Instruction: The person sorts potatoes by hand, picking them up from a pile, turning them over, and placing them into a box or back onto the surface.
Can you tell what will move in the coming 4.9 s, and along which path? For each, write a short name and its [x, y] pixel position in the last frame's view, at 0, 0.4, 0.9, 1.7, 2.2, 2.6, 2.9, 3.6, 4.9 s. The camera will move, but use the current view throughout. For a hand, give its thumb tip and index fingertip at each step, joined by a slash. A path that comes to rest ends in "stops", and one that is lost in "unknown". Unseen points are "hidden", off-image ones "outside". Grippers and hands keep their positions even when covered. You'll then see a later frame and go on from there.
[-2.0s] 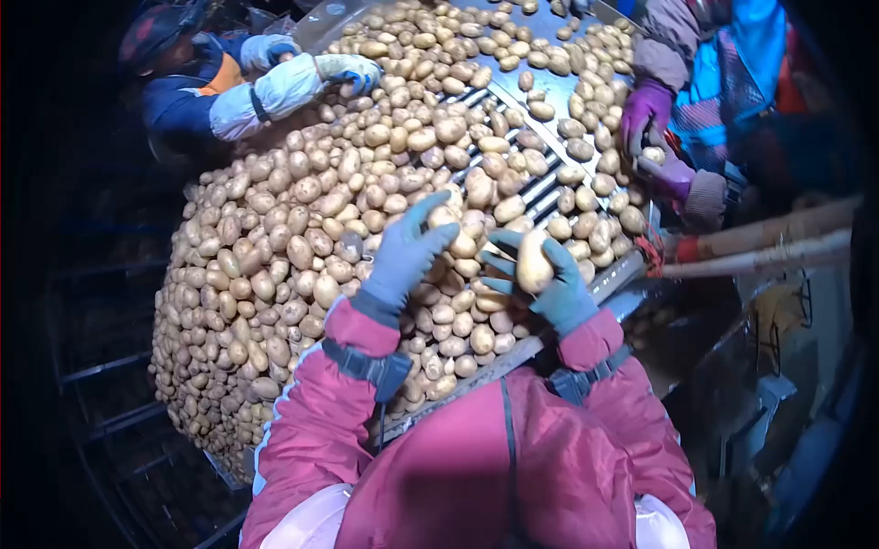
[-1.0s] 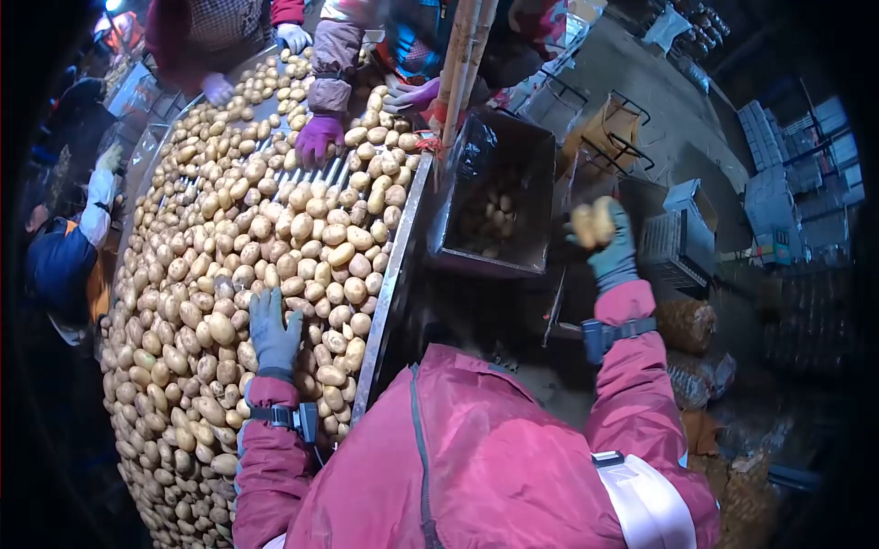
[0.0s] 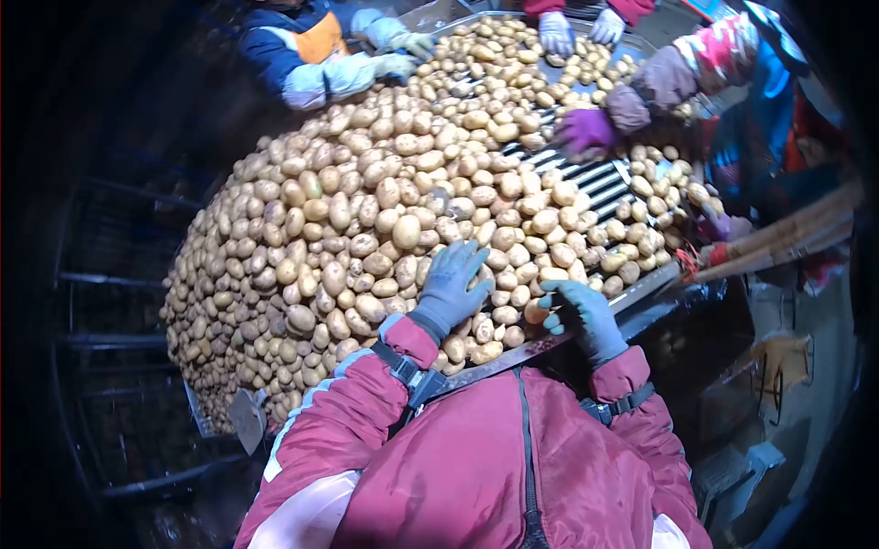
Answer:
oval yellow potato: [407, 232] [389, 221] [550, 288] [580, 292] [589, 300] [578, 296] [567, 306] hidden [511, 300]
blemished tan potato: hidden hidden hidden [524, 195] [530, 198] [559, 259] [537, 271] [453, 275] [469, 273]
greyish potato: [439, 202] [439, 202] [437, 203] [551, 150] [551, 150] [551, 150] [551, 150] hidden hidden
left hand: [483, 283]/[480, 251] [426, 238]/[423, 210] [454, 225]/[446, 201] [511, 246]/[508, 224] [530, 212]/[531, 181] [562, 280]/[565, 234] [533, 276]/[534, 261] [445, 265]/[456, 262] [476, 271]/[474, 256]
right hand: [568, 285]/[549, 287] [527, 293]/[516, 297] [545, 259]/[529, 278] [573, 269]/[559, 273] [578, 275]/[562, 274] [571, 254]/[552, 268] [557, 268]/[534, 268] [566, 161]/[570, 159] [510, 257]/[485, 263]

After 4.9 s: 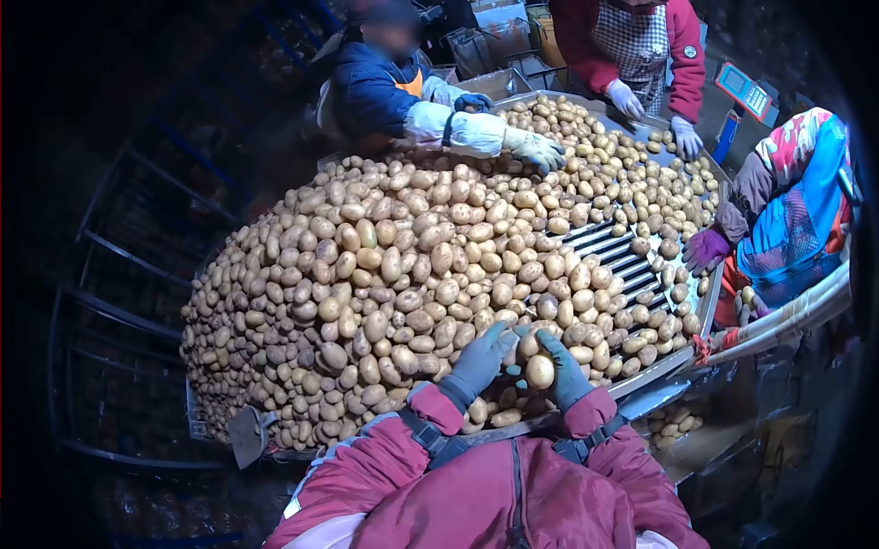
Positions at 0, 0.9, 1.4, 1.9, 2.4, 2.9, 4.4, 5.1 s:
oval yellow potato: [540, 371] [545, 363] [604, 424] [654, 547] hidden hidden hidden hidden
blemished tan potato: [505, 342] [520, 368] [584, 421] [646, 542] hidden hidden hidden hidden
smooth yellow potato: hidden [534, 396] [548, 447] [550, 454] [534, 425] [551, 430] hidden hidden
left hand: [513, 341]/[511, 327] [538, 418]/[525, 384] [537, 455]/[550, 435] [536, 459]/[560, 442] [522, 446]/[535, 420] [503, 420]/[513, 408] [485, 366]/[480, 335] [597, 355]/[602, 328]
right hand: [545, 332]/[520, 335] [562, 360]/[540, 340] [624, 419]/[598, 397] [664, 546]/[667, 535] [556, 446]/[547, 430] [560, 427]/[546, 404] [541, 391]/[529, 370] [613, 330]/[610, 320]

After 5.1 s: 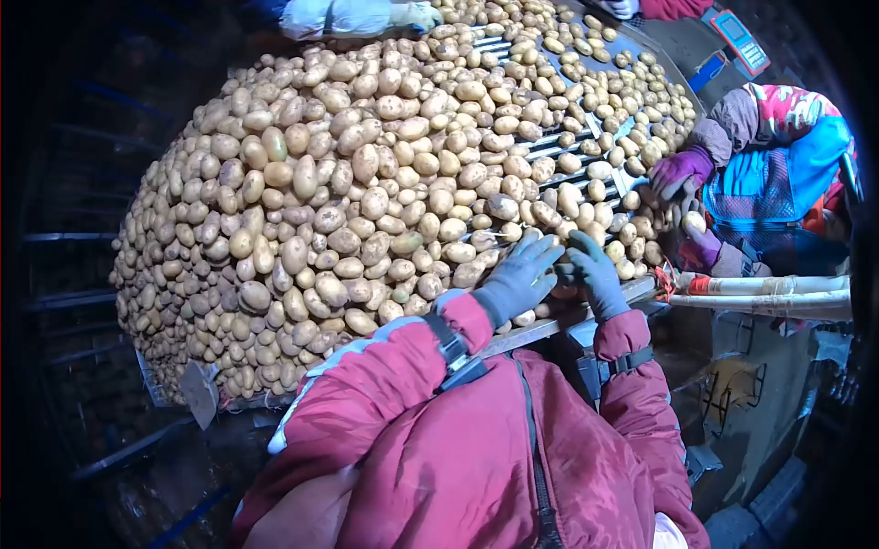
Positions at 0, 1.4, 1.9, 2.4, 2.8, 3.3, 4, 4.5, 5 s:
pale spotted potato: hidden [506, 290] [506, 308] [493, 319] [501, 319] [492, 342] [523, 311] [523, 311] hidden
pale yellow potato: hidden hidden hidden hidden hidden hidden [434, 233] [504, 270] hidden
left hand: [553, 280]/[559, 249] [504, 305]/[500, 281] [513, 303]/[506, 300] [489, 306]/[483, 299] [503, 311]/[497, 311] [483, 308]/[482, 315] [450, 252]/[440, 233] [514, 286]/[501, 257] [381, 162]/[359, 130]
right hand: [572, 252]/[567, 238] [519, 308]/[508, 282] [519, 331]/[521, 284] [498, 340]/[506, 287] [499, 339]/[499, 293] [484, 329]/[468, 330] [521, 283]/[504, 286] [522, 269]/[500, 281] [637, 354]/[632, 345]

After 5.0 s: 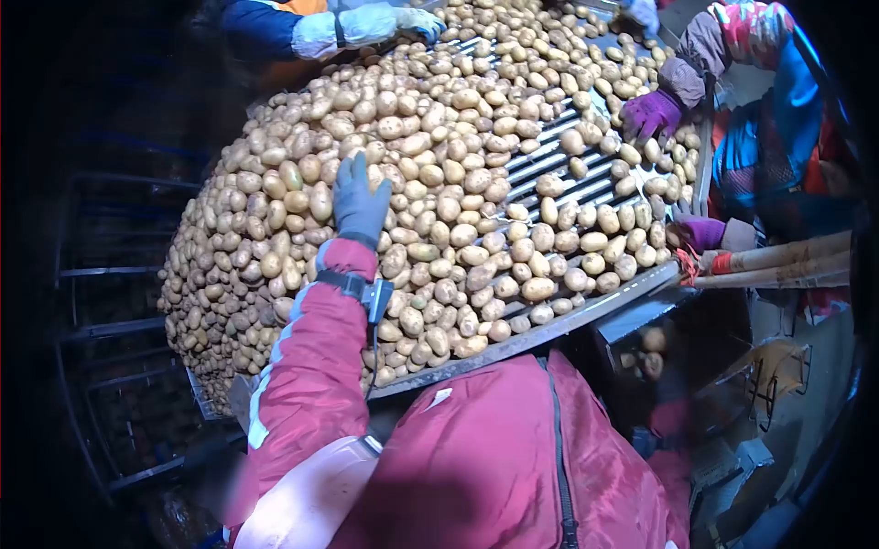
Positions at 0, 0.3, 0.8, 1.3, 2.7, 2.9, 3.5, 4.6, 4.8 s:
pale oval potato: hidden hidden [372, 146] [486, 240] hidden hidden hidden hidden hidden
oval tan potato: hidden hidden hidden hidden hidden [317, 272] [349, 288] [370, 294] [395, 314]
round brownish potato: hidden hidden hidden hidden hidden hidden hidden [311, 327] [334, 333]
left hand: [385, 180]/[361, 153] [452, 206]/[444, 185] [393, 163]/[381, 143] [478, 232]/[476, 206] [440, 297]/[437, 280] [329, 278]/[306, 260] [362, 307]/[339, 278] [304, 330]/[309, 316] [329, 337]/[335, 320]
right hand: [665, 346]/[660, 336] [678, 327]/[669, 319] [548, 277]/[537, 276] [515, 245]/[503, 241] [656, 317]/[650, 305] [571, 289]/[563, 283] [378, 330]/[374, 313] [368, 302]/[362, 283] [383, 303]/[383, 292]

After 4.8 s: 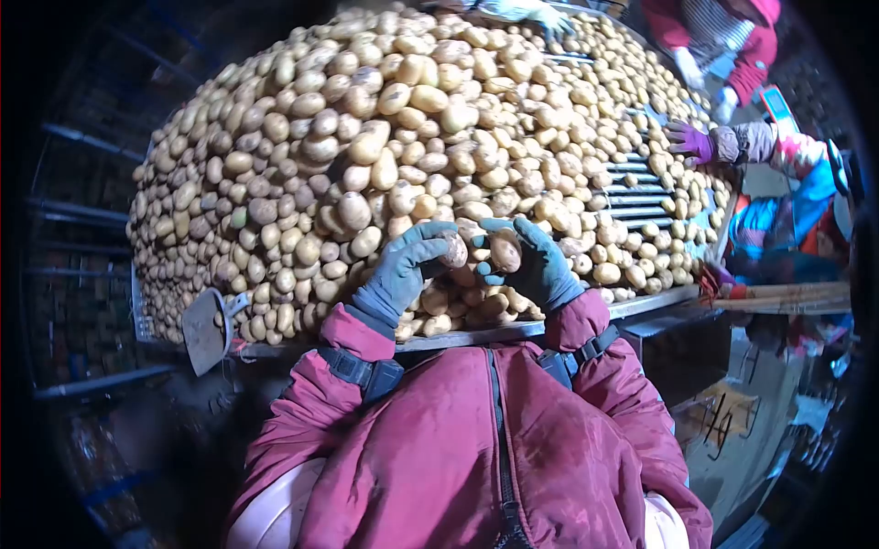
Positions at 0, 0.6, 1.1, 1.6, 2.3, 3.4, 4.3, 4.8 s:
oval tan potato: [504, 253] [575, 326] [644, 366] [658, 403] [628, 389] [593, 462] [638, 398] [644, 294]
round brownish potato: [452, 250] [572, 286] [651, 341] [674, 391] [645, 383] [607, 468] [656, 396] [659, 281]
left hand: [446, 252]/[456, 235] [569, 299]/[575, 276] [584, 266]/[590, 237] [547, 229]/[562, 203] [554, 233]/[566, 206] [549, 231]/[566, 204] [540, 233]/[554, 207] [582, 236]/[583, 204]
right hand: [505, 235]/[488, 228] [585, 290]/[565, 291] [661, 332]/[636, 335] [681, 390]/[663, 373] [651, 385]/[646, 363] [620, 473]/[613, 454] [671, 395]/[654, 379] [676, 274]/[649, 265]

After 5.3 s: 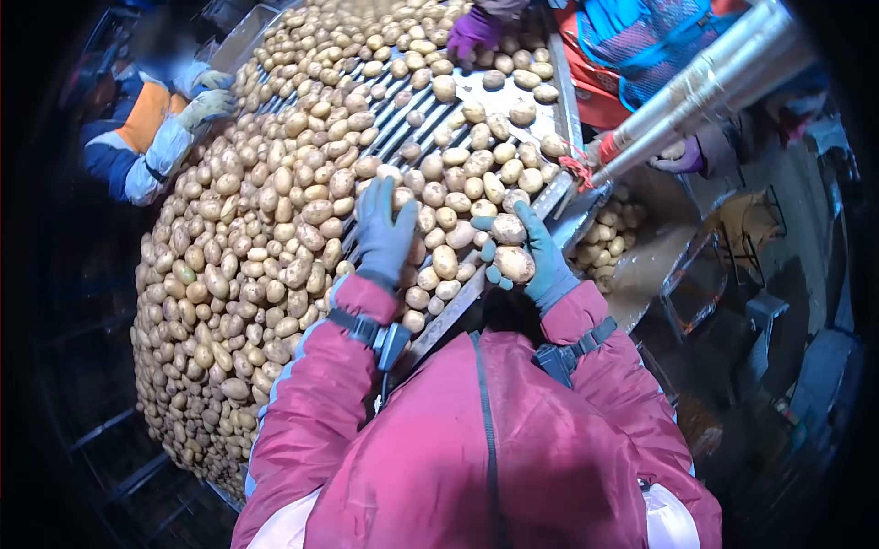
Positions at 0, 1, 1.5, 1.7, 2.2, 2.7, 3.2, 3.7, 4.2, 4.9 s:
small yellow potato: hidden hidden hidden hidden hidden [343, 198] [439, 232] [450, 225] stops
left hand: [412, 208]/[390, 182] [402, 299]/[393, 274] [323, 259]/[299, 235] [343, 241]/[312, 220] [336, 210]/[317, 190] [356, 201]/[342, 178] [315, 166]/[293, 161] [322, 200]/[301, 185] [385, 215]/[363, 192] [319, 145]/[317, 146]
right hand: [529, 209]/[487, 228] [649, 362]/[639, 355] [446, 272]/[436, 282] [440, 250]/[431, 264] [401, 209]/[400, 226] [396, 185]/[382, 209] [430, 236]/[416, 223] [431, 220]/[420, 217] [425, 222]/[416, 212] [434, 212]/[424, 215]

